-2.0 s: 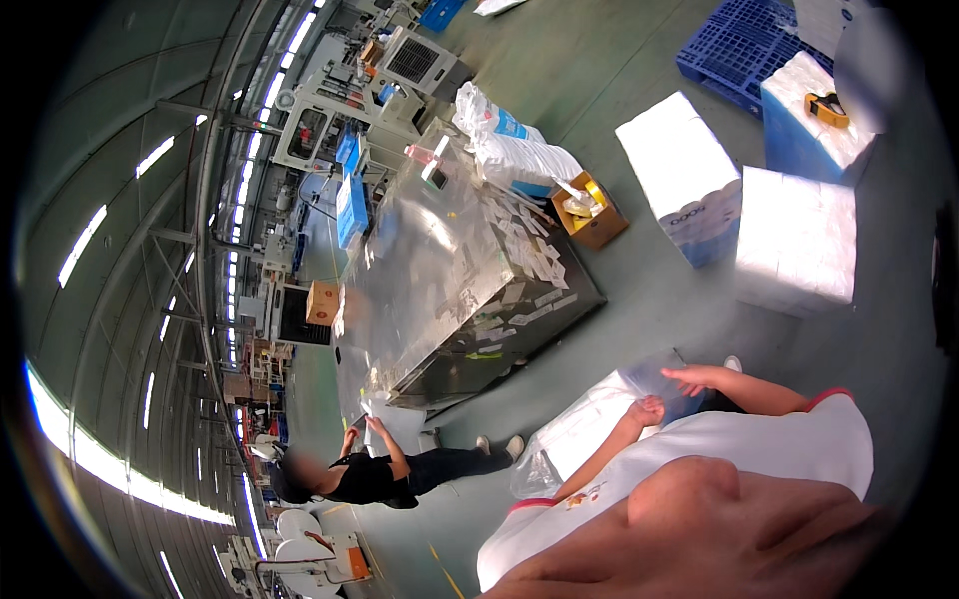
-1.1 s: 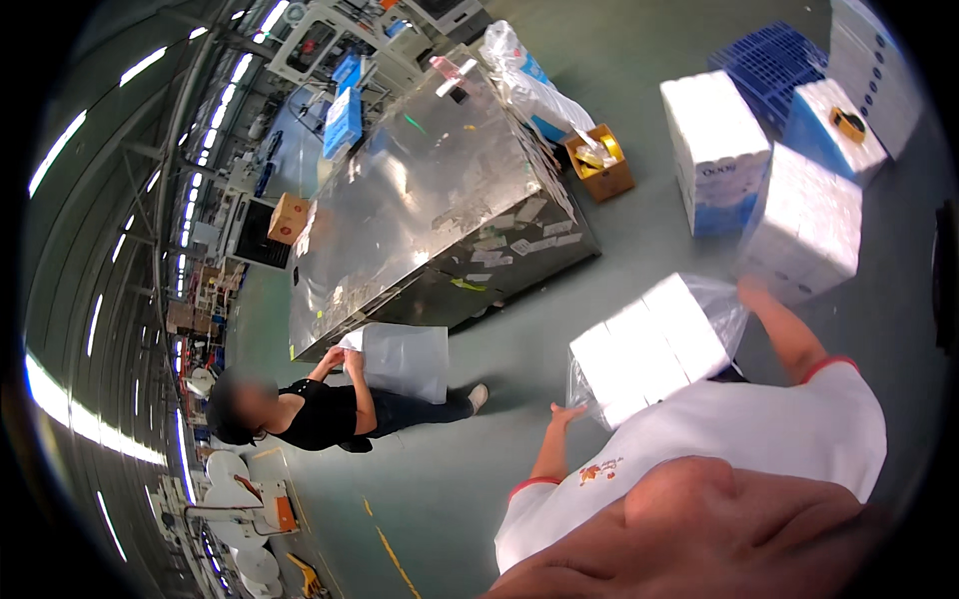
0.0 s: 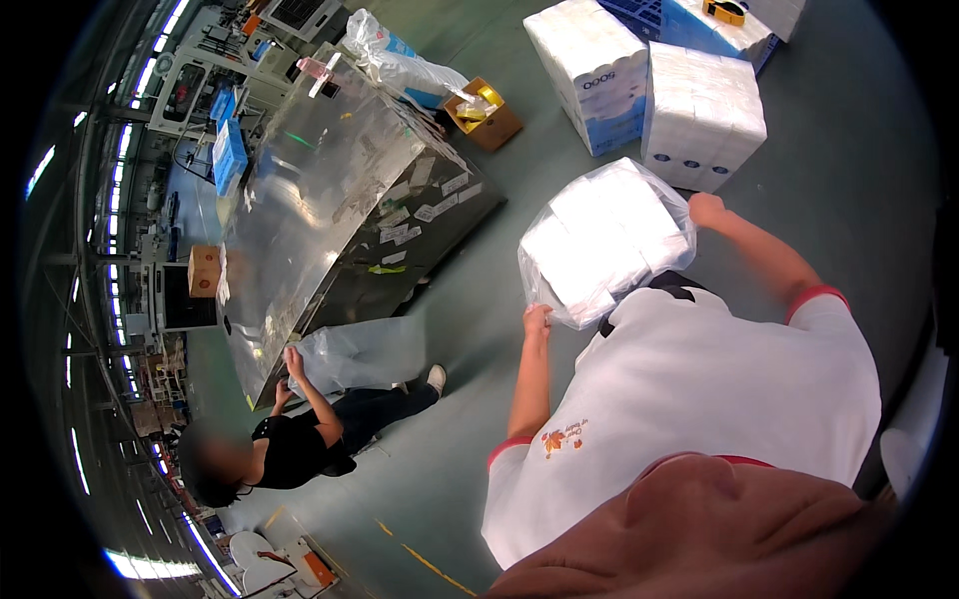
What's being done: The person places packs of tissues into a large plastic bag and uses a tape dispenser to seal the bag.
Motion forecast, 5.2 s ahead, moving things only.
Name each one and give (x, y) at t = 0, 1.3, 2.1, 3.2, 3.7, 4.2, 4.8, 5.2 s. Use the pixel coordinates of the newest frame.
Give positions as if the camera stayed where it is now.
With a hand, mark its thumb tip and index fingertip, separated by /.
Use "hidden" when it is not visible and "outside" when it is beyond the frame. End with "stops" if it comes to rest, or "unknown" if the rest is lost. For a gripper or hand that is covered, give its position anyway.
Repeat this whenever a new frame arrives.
large plastic bag of tissue packs: (605, 243) (592, 197) (588, 198) (592, 203) (590, 210) (597, 202) stops
yellow tape dispenser: (725, 10) (725, 10) (725, 10) (725, 10) (722, 12) (677, 31) (620, 148) (619, 149)
left hand: (550, 304)/(539, 300) (564, 282)/(570, 286) (603, 227)/(596, 203) (599, 236)/(612, 202) (607, 248)/(607, 213) (631, 127)/(619, 120) (604, 159)/(606, 161) (574, 128)/(572, 133)
right hand: (696, 208)/(697, 209) (698, 180)/(692, 184) (594, 143)/(591, 161) (676, 101)/(673, 119) (732, 29)/(731, 21) (687, 67)/(689, 54) (638, 191)/(650, 201) (632, 192)/(637, 207)

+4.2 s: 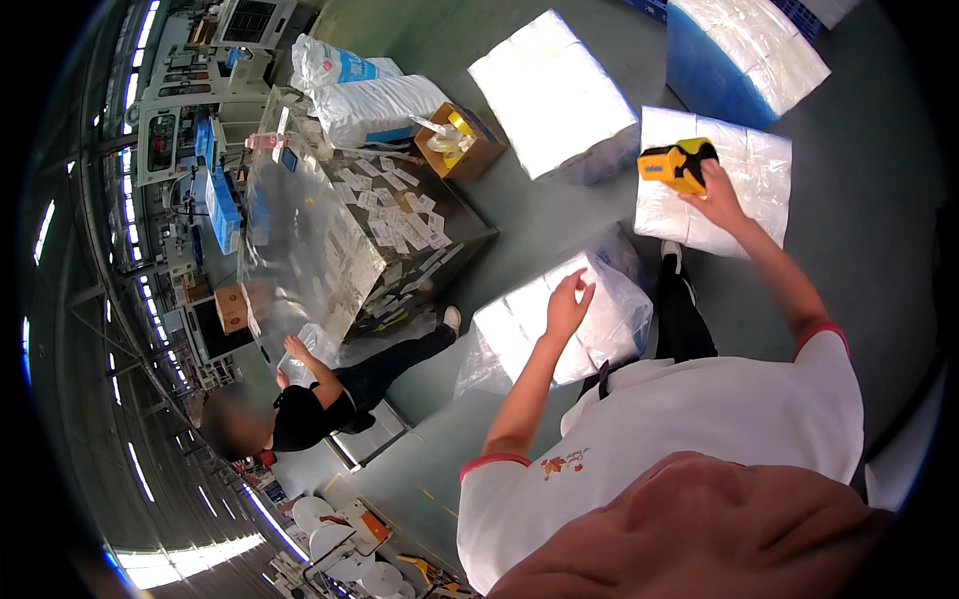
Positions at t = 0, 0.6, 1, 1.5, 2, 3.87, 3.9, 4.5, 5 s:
yellow tape dispenser: (676, 165) (545, 391) (545, 390) (556, 388) (566, 397) (511, 406) (513, 403) (515, 408) (467, 401)
left hand: (590, 295)/(578, 279) (559, 321)/(562, 319) (540, 240)/(539, 241) (544, 263)/(539, 258) (593, 344)/(590, 323) (512, 268)/(509, 263) (517, 268)/(509, 261) (532, 397)/(529, 399) (501, 294)/(507, 288)
right hand: (686, 193)/(695, 167) (574, 397)/(590, 392) (569, 395)/(577, 396) (575, 386)/(578, 389) (576, 390)/(584, 389) (530, 406)/(540, 412) (531, 402)/(541, 408) (530, 394)/(541, 401) (467, 381)/(487, 389)

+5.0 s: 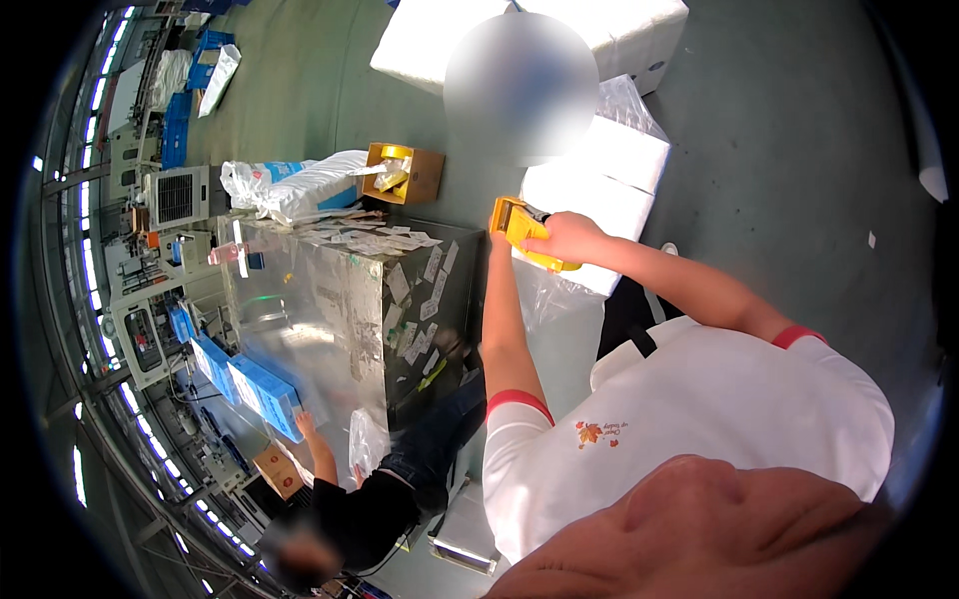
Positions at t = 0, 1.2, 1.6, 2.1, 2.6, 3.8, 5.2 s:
yellow tape dispenser: (532, 234) (681, 275) (646, 255) (616, 242) (625, 201) (545, 210) (609, 82)
left hand: (512, 213)/(514, 208) (622, 259)/(594, 234) (622, 278)/(591, 269) (532, 306)/(522, 304) (580, 212)/(584, 208) (517, 285)/(518, 285) (616, 155)/(589, 167)
right hand: (523, 247)/(554, 256) (687, 280)/(692, 290) (653, 260)/(660, 265) (623, 272)/(637, 261) (634, 233)/(650, 224) (551, 214)/(564, 193) (612, 82)/(626, 71)

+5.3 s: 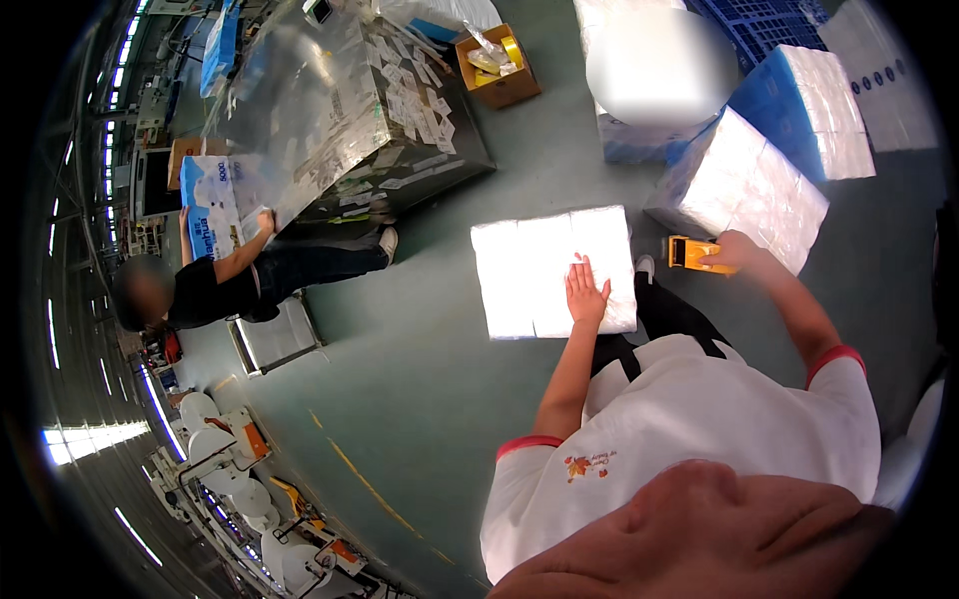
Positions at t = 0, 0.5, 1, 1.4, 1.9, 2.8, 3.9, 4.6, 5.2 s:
yellow tape dispenser: (700, 255) (656, 259) (618, 297) (571, 311) (543, 315) (517, 335) (564, 280) (710, 285) (664, 289)
left hand: (607, 280)/(583, 259) (599, 292)/(590, 270) (585, 283)/(594, 270) (522, 296)/(543, 289) (486, 298)/(511, 291) (485, 316)/(496, 312) (506, 274)/(496, 276) (519, 274)/(486, 272) (592, 297)/(581, 273)
right hand: (695, 264)/(715, 268) (657, 269)/(672, 263) (632, 313)/(647, 300) (581, 328)/(605, 306) (549, 336)/(576, 316) (511, 361)/(539, 341) (556, 285)/(587, 280) (703, 288)/(726, 293) (668, 309)/(686, 303)

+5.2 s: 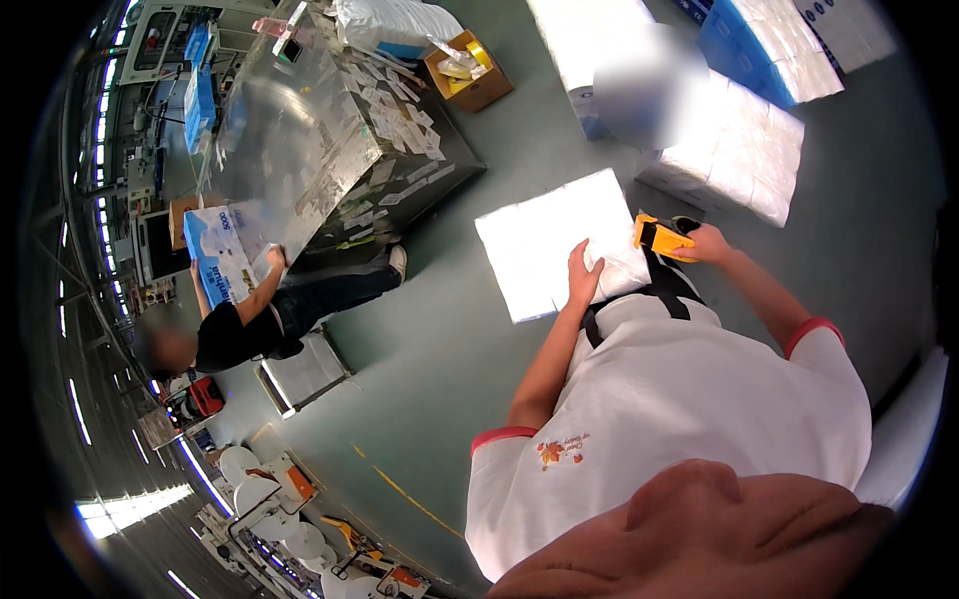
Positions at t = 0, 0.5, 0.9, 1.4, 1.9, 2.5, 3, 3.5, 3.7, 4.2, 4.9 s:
large plastic bag of tissue packs: (560, 246) (560, 246) (560, 246) (560, 246) (560, 246) (560, 246) (572, 242) (563, 243) (564, 238) (582, 221) (580, 177)
yellow tape dispenser: (665, 238) (574, 286) (576, 289) (585, 292) (675, 252) (704, 241) (603, 249) (616, 216) (654, 211) (661, 252) (628, 227)
left hand: (599, 260)/(584, 239) (530, 270)/(534, 270) (516, 287)/(517, 290) (523, 273)/(498, 280) (551, 278)/(520, 275) (593, 264)/(571, 237) (522, 294)/(500, 275) (497, 264)/(492, 258) (492, 238)/(498, 239) (527, 181)/(513, 177) (584, 198)/(590, 206)
right hand: (674, 255)/(690, 248) (582, 296)/(610, 284) (571, 294)/(599, 288) (590, 296)/(619, 282) (676, 256)/(690, 248) (697, 251)/(713, 255) (599, 272)/(608, 263) (618, 243)/(626, 236) (629, 231)/(646, 231) (630, 268)/(649, 270) (584, 239)/(601, 237)

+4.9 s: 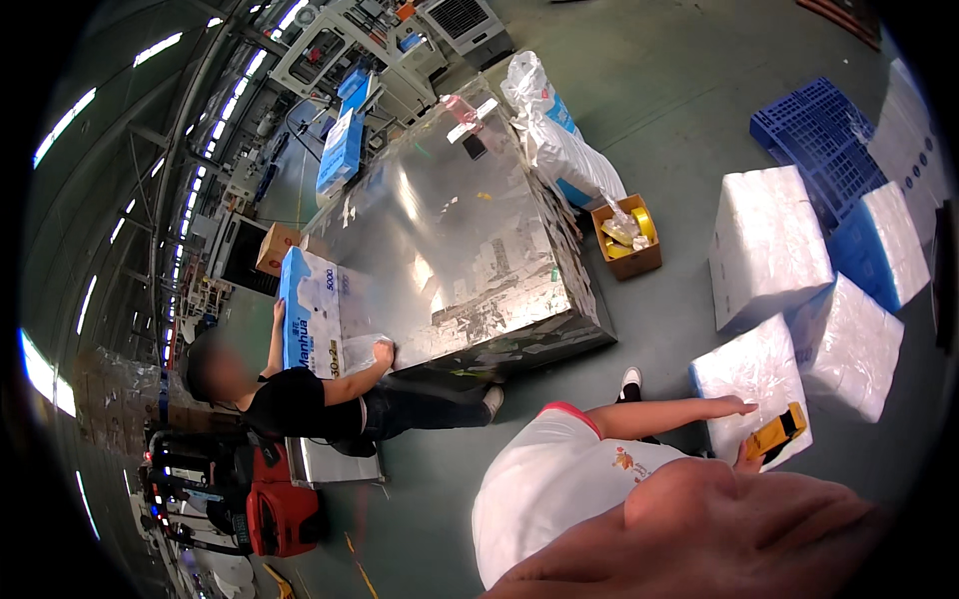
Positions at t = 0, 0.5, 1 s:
yellow tape dispenser: (776, 433) (558, 267) (516, 265)
left hand: (756, 403)/(749, 409) (569, 284)/(566, 282) (528, 264)/(511, 259)
right hand: (738, 439)/(749, 438) (617, 328)/(625, 310) (673, 262)/(678, 253)

